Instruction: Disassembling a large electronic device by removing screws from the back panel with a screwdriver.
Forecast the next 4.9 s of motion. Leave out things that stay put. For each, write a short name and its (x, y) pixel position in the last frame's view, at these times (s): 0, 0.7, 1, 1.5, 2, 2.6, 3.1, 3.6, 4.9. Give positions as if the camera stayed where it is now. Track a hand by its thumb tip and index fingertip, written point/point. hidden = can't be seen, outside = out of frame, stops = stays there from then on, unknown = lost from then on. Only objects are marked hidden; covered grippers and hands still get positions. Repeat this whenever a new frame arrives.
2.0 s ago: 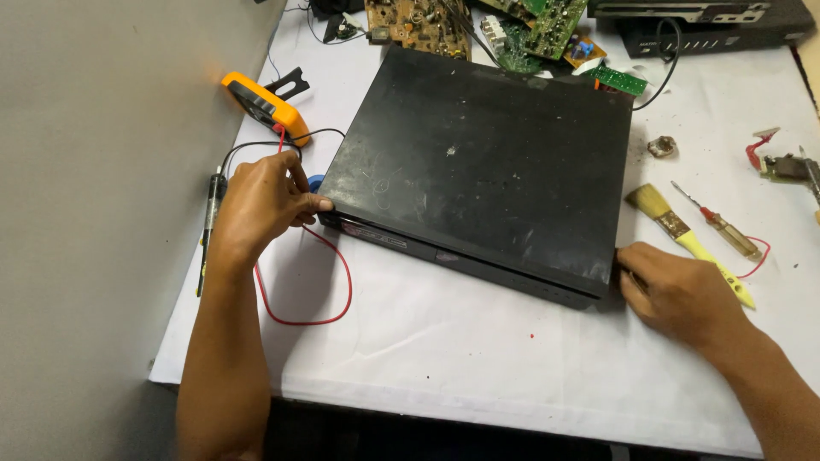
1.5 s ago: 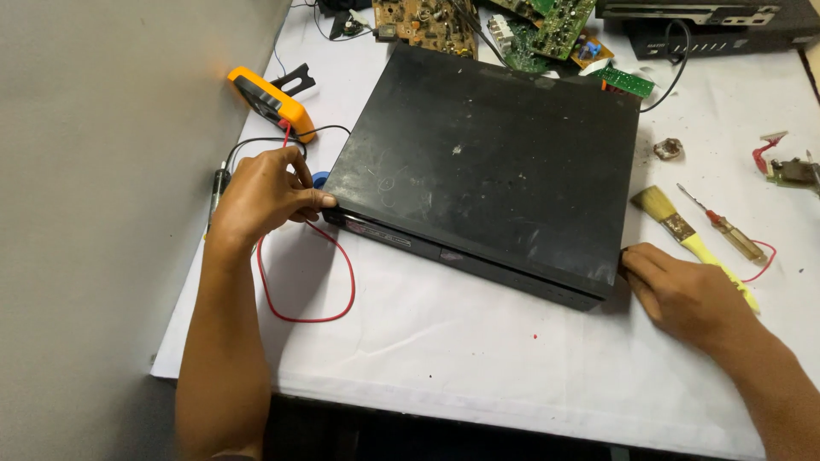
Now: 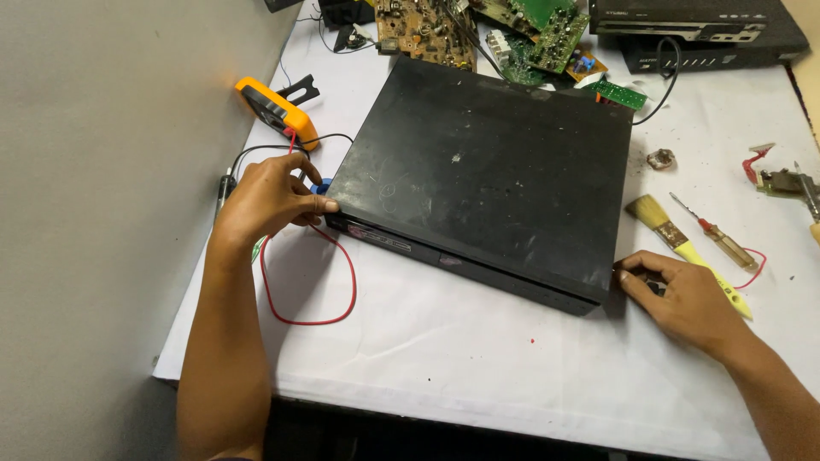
black-handled screwdriver: (648, 280) (650, 287) (660, 291) (675, 298) hidden hidden (680, 299) (683, 292) hidden
left hand: (339, 207)/(321, 191) (611, 237)/(617, 237) (655, 281)/(654, 274) (648, 272)/(650, 283) (649, 271)/(648, 276) (646, 275)/(646, 278) (662, 286)/(658, 252) (655, 281)/(655, 247) (643, 277)/(648, 249)
right hand: (624, 277)/(616, 278) (671, 248)/(648, 243) (683, 242)/(668, 234) (678, 269)/(683, 304) (662, 299)/(648, 283) (655, 294)/(654, 269) (674, 300)/(657, 266) (675, 297)/(654, 266) (669, 299)/(672, 298)

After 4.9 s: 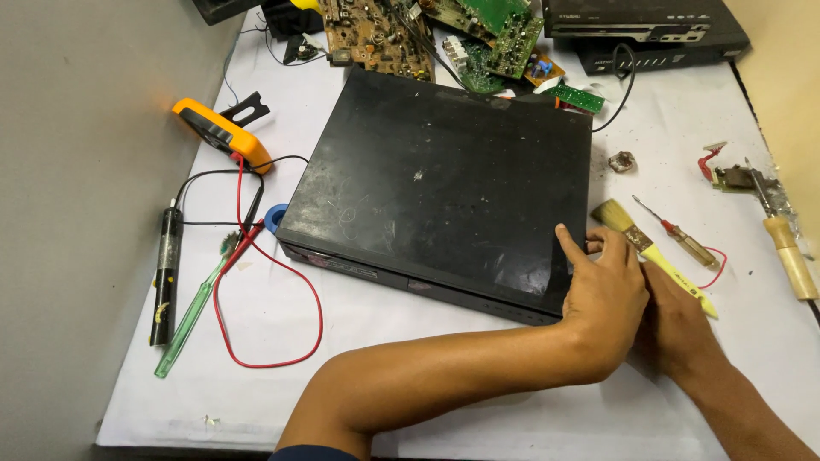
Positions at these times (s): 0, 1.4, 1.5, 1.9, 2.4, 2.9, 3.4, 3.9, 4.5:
black-handled screwdriver: hidden (639, 285) (636, 287) (637, 290) (636, 287) (635, 285) (665, 277) (676, 269) (686, 269)
left hand: (611, 285)/(614, 255) (606, 293)/(609, 269) (609, 294)/(609, 271) (607, 291)/(606, 267) (593, 289)/(601, 263) (569, 287)/(597, 259) (582, 278)/(591, 257) (570, 278)/(587, 255) (633, 261)/(640, 254)
right hand: (637, 302)/(640, 300) (621, 305)/(614, 273) (623, 301)/(618, 273) (622, 296)/(622, 294) (627, 298)/(622, 282) (627, 300)/(619, 278) (654, 282)/(651, 265) (657, 277)/(665, 259) (677, 266)/(666, 263)

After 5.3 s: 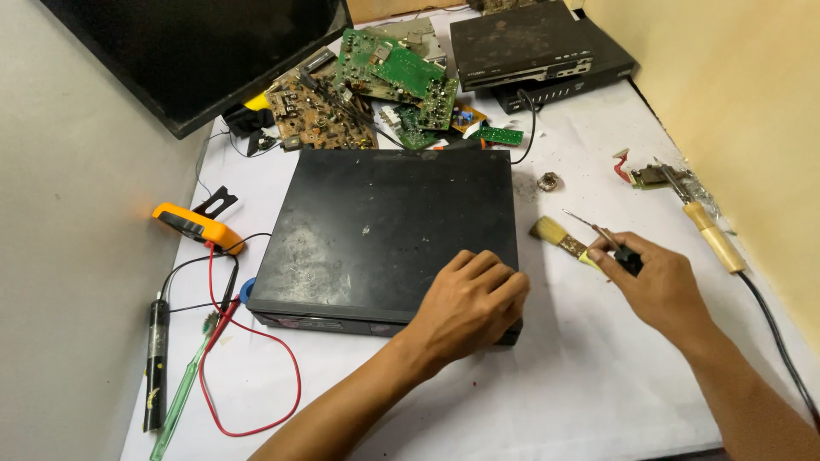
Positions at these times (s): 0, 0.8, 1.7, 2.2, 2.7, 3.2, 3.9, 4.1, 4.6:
black-handled screwdriver: (623, 254) (568, 196) (571, 214) (571, 204) (477, 201) (523, 169) (541, 264) (541, 265) (553, 255)
left hand: (514, 282)/(511, 293) (539, 325)/(527, 310) (534, 327)/(526, 320) (544, 332)/(526, 330) (444, 292)/(442, 276) (442, 293)/(443, 276) (519, 331)/(526, 331) (516, 336)/(528, 329) (504, 358)/(511, 348)
right hand: (593, 254)/(596, 256) (560, 205)/(565, 201) (569, 219)/(573, 209) (568, 206)/(550, 202) (489, 202)/(458, 188) (512, 170)/(517, 167) (544, 270)/(523, 257) (546, 268)/(519, 256) (543, 254)/(522, 236)

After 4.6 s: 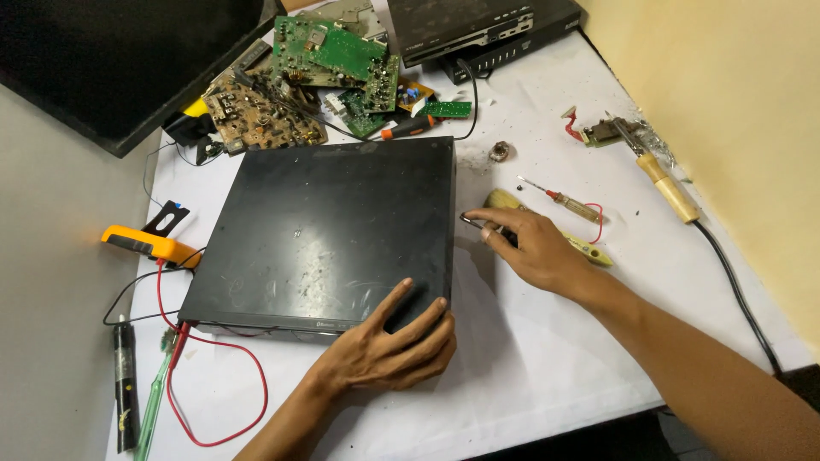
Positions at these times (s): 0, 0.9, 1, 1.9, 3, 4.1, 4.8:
black DVD player: (331, 238) (326, 259) (348, 249) (335, 263) (341, 243) (338, 230) (337, 227)
black-handled screwdriver: (496, 230) (481, 181) (469, 168) (470, 183) (496, 218) (490, 219) (508, 270)
left hand: (442, 345)/(449, 334) (345, 362)/(339, 367) (310, 366)/(298, 356) (303, 321)/(269, 328) (271, 279)/(246, 258) (274, 270)/(232, 261) (397, 318)/(402, 251)
right hand: (485, 231)/(465, 215) (460, 179)/(462, 156) (451, 164)/(456, 148) (444, 180)/(448, 161) (467, 225)/(471, 202) (458, 236)/(454, 195) (505, 273)/(490, 255)

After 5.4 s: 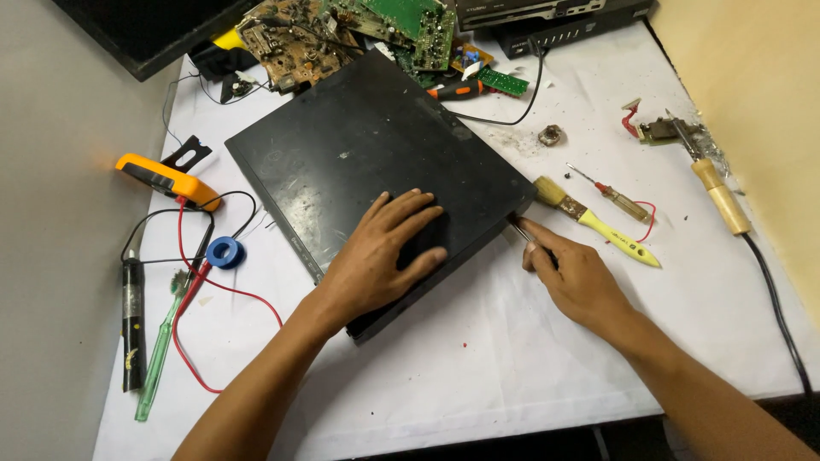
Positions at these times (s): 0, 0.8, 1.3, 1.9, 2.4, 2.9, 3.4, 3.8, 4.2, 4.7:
black DVD player: (379, 188) (379, 188) (381, 190) (386, 189) (378, 197) (383, 177) (378, 180) (393, 202) (381, 181) (381, 172)
black-handled screwdriver: (539, 248) (572, 206) hidden hidden hidden (519, 219) (507, 233) (532, 236) (521, 220) (523, 222)
left hand: (442, 254)/(443, 210) (299, 190)/(290, 165) (301, 203)/(242, 178) (291, 180)/(233, 173) (269, 183)/(223, 166) (295, 142)/(265, 107) (299, 142)/(276, 106) (312, 163)/(289, 127) (296, 153)/(274, 124) (480, 313)/(475, 254)
right hand: (535, 246)/(520, 223) (547, 199)/(546, 187) (488, 152)/(491, 159) (469, 153)/(479, 171) (484, 172)/(497, 196) (498, 226)/(492, 227) (477, 239)/(478, 241) (510, 245)/(501, 253) (498, 218)/(489, 221) (494, 217)/(482, 208)

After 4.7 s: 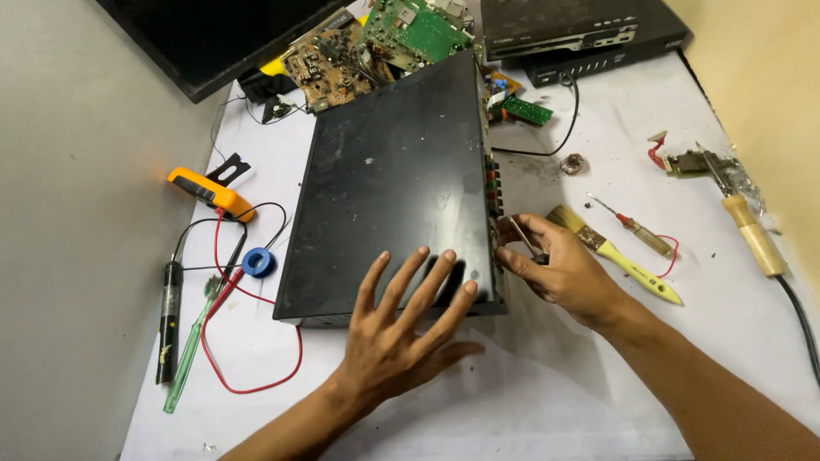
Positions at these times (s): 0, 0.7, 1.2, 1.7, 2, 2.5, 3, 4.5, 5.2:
black-handled screwdriver: (536, 252) (552, 246) (539, 310) (544, 321) (544, 319) (544, 318) (544, 322) (551, 323) (552, 318)
left hand: (484, 341)/(480, 284) (428, 284)/(450, 263) (428, 285)/(450, 262) (435, 283)/(454, 263) (436, 283)/(453, 264) (437, 281)/(455, 266) (443, 283)/(458, 270) stops
right hand: (506, 246)/(496, 235) (527, 247)/(516, 233) (512, 315)/(506, 304) (517, 324)/(504, 313) (515, 319)/(502, 311) (514, 319)/(501, 309) (517, 323)/(493, 326) (528, 331)/(512, 322) (532, 321)/(518, 316)

